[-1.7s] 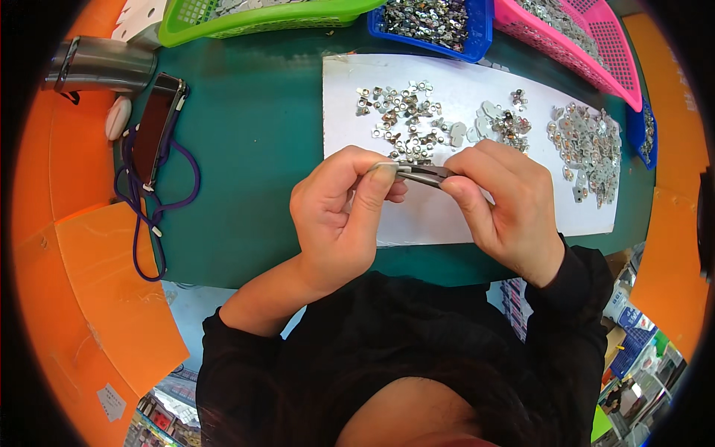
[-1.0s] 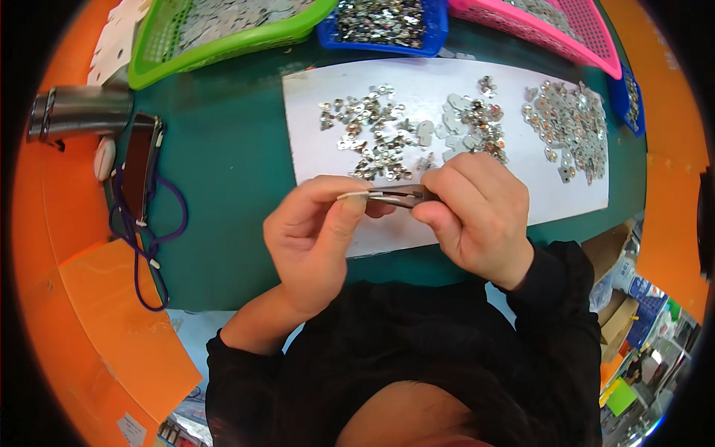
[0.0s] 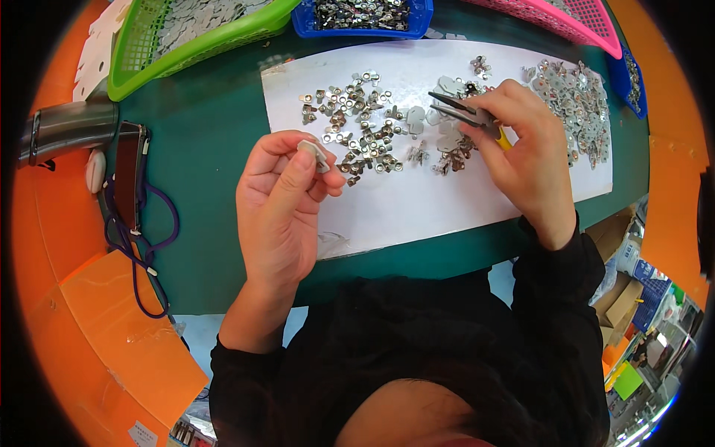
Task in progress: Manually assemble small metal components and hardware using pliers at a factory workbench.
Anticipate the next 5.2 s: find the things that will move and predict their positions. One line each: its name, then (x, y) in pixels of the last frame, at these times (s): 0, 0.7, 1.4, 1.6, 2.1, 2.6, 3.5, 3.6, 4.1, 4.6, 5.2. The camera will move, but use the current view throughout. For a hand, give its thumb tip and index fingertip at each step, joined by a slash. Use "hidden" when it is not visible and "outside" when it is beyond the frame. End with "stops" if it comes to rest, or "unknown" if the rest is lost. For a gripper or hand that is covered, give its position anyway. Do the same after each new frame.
yellow-handled needle-nose pliers: (483, 120) (494, 164) (455, 165) (473, 176) (434, 191) (432, 200) (454, 164) (454, 163) (446, 166) (446, 172) (463, 187)
small gray plate with metal fitting: (314, 155) (332, 163) (354, 165) (377, 188) (367, 177) (379, 180) (377, 176) (377, 175) (383, 184) (378, 188) (391, 202)
small shiny metal clip: hidden (448, 152) (434, 153) (423, 178) (389, 167) (386, 169) (395, 168) (394, 167) (391, 173) (384, 181) (399, 197)
left hand: (296, 152)/(306, 139) (316, 159)/(323, 148) (349, 171)/(346, 151) (372, 189)/(368, 177) (355, 173)/(355, 172) (375, 183)/(373, 176) (377, 193)/(375, 166) (376, 192)/(374, 165) (378, 193)/(361, 159) (377, 193)/(377, 160) (378, 196)/(388, 173)
right hand: (475, 130)/(471, 108) (473, 168)/(468, 151) (454, 163)/(447, 149) (440, 176)/(446, 166) (427, 180)/(412, 160) (437, 178)/(411, 163) (410, 165)/(408, 160) (409, 164)/(408, 159) (399, 170)/(399, 163) (399, 181)/(396, 179) (411, 203)/(406, 188)

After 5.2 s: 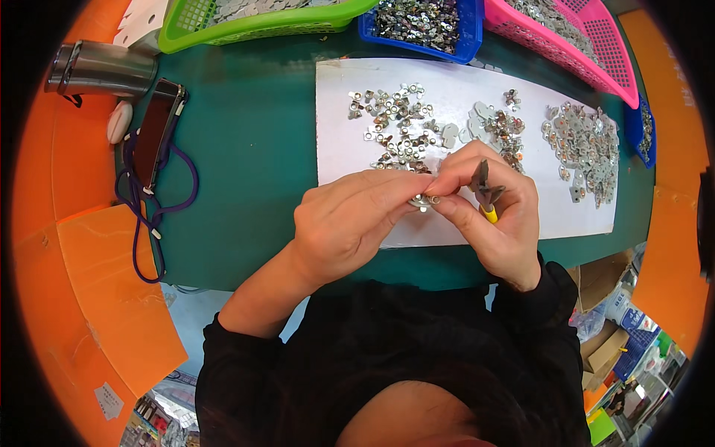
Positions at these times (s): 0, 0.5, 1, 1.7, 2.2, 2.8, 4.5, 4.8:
yellow-handled needle-nose pliers: (486, 199) (463, 189) (456, 195) (446, 223) (436, 214) (475, 206) (457, 207) (455, 208)
small gray plate with metal fitting: (420, 202) (412, 191) (407, 190) (397, 203) (392, 204) (412, 212) (405, 214) (401, 211)
small shiny metal clip: (428, 199) (416, 184) (411, 186) (401, 200) (395, 200) (416, 207) (409, 204) (403, 202)
left hand: (407, 196)/(423, 175) (403, 189)/(414, 169) (400, 186)/(410, 170) (389, 185)/(393, 189) (390, 187)/(385, 196) (409, 197)/(400, 204) (401, 192)/(399, 207) (395, 193)/(394, 204)
right hand: (438, 207)/(436, 191) (434, 211)/(457, 172) (429, 213)/(453, 182) (448, 213)/(452, 256) (436, 209)/(453, 251) (473, 216)/(495, 203) (457, 215)/(478, 210) (450, 222)/(474, 209)

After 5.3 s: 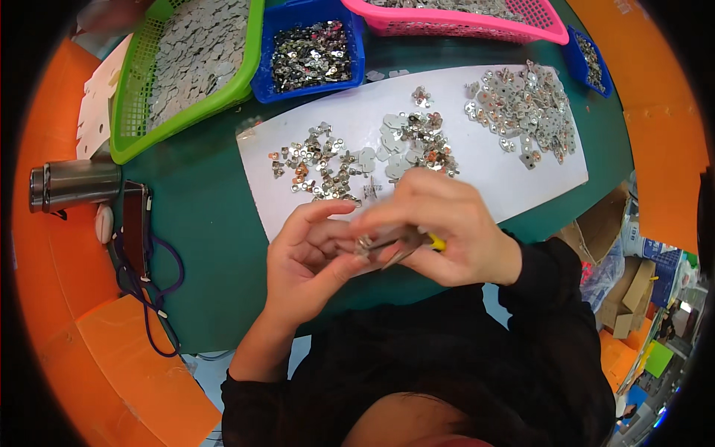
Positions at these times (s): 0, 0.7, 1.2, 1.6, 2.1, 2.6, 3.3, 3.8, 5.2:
yellow-handled needle-nose pliers: (413, 237) (519, 120) (528, 141) (529, 141) (495, 157) (512, 149) (464, 113) (544, 134) (485, 196)
small gray plate with metal fitting: (364, 246) (499, 87) hidden hidden hidden hidden hidden hidden hidden
handful of flat gray plates: hidden hidden hidden hidden hidden (223, 54) (189, 21) (392, 115) (373, 134)
left hand: (357, 256)/(344, 202) (339, 155)/(341, 140) (377, 72)/(383, 75) (388, 113)/(395, 115) (187, 40)/(179, 29) (246, 67)/(237, 52) (206, 8)/(207, 22) (416, 117)/(403, 108) (388, 211)/(394, 200)
right hand: (390, 247)/(378, 230) (513, 120)/(513, 109) (506, 125)/(501, 125) (508, 136)/(506, 127) (473, 150)/(467, 142) (492, 142)/(474, 140) (452, 96)/(394, 80) (542, 124)/(497, 94) (479, 192)/(466, 173)

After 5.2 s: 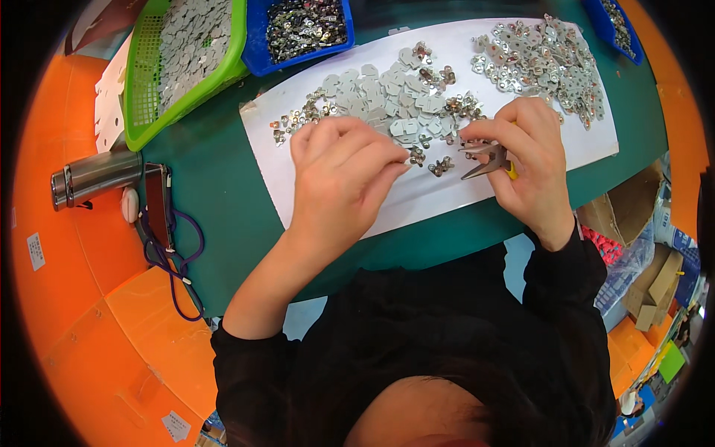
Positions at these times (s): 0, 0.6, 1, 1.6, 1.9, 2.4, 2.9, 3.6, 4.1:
yellow-handled needle-nose pliers: (498, 159) (493, 162) (484, 162) (479, 176) (478, 169) (486, 168) (550, 142) (555, 163) (497, 140)
left hand: (394, 173)/(398, 161) (410, 170)/(405, 161) (400, 151)/(403, 139) (409, 197)/(413, 183) (422, 178)/(421, 163) (421, 167)/(424, 162) (417, 163)/(412, 155) (344, 173)/(337, 160) (385, 143)/(379, 128)
right hand: (493, 154)/(475, 133) (491, 163)/(470, 139) (466, 157)/(455, 138) (482, 170)/(463, 153) (486, 166)/(466, 151) (484, 165)/(469, 152) (529, 123)/(516, 121) (518, 147)/(509, 147) (457, 129)/(443, 127)

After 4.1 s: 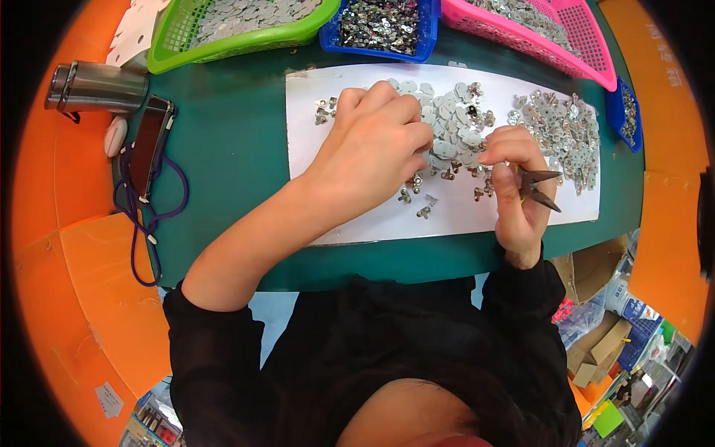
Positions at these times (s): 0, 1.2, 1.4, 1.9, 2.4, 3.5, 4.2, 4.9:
yellow-handled needle-nose pliers: (525, 183) (528, 179) (528, 178) (512, 179) (499, 181) (398, 192) (418, 204) (428, 194)
small flat gray plate: hidden hidden (445, 143) (452, 137) (320, 121) (316, 133) (321, 151) (328, 172)
small shiny metal clip: hidden hidden hidden hidden hidden (374, 174) (358, 170) (337, 165)
left hand: (417, 157)/(418, 142) (444, 167)/(446, 161) (442, 156)/(442, 149) (439, 126)/(449, 123) (323, 120)/(332, 113) (316, 139)/(315, 120) (377, 214)/(375, 213) (319, 176)/(301, 172)
right hand: (496, 165)/(485, 160) (500, 160)/(491, 155) (501, 160)/(492, 155) (465, 162)/(473, 143) (470, 170)/(464, 161) (408, 178)/(391, 167) (420, 205)/(409, 193) (419, 179)/(394, 148)

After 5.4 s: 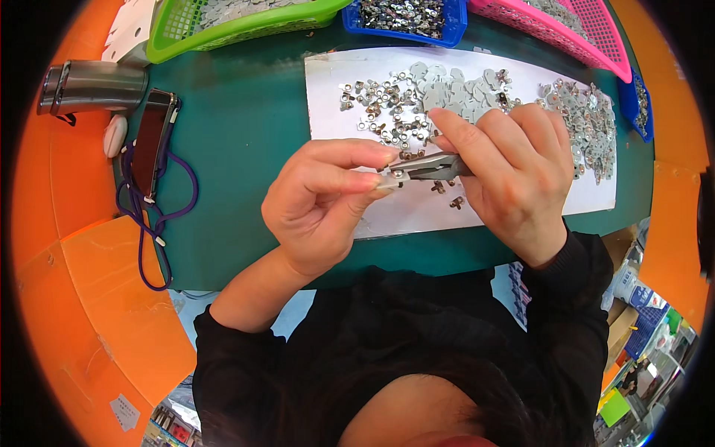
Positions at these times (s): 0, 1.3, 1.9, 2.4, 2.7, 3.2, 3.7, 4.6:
yellow-handled needle-nose pliers: (454, 167) (466, 174) (429, 180) (427, 172) (426, 172) (447, 218) (598, 213) (506, 198)
small flat gray plate: (388, 182) (369, 156) (364, 160) (358, 156) (358, 157) (389, 221) (339, 146) (400, 166)
small shiny metal clip: (398, 175) (382, 163) (379, 163) (374, 161) (375, 163) (361, 158) (349, 153) (407, 176)
left hand: (378, 184)/(365, 178) (367, 164)/(337, 153) (369, 167)/(337, 166) (361, 165)/(331, 174) (361, 164)/(336, 180) (393, 228)/(368, 202) (313, 139)/(313, 129) (394, 171)/(396, 145)
right hand: (457, 143)/(449, 121) (453, 180)/(461, 173) (422, 187)/(429, 180) (432, 178)/(434, 163) (435, 178)/(433, 160) (461, 196)/(463, 190) (587, 206)/(587, 203) (486, 176)/(493, 163)

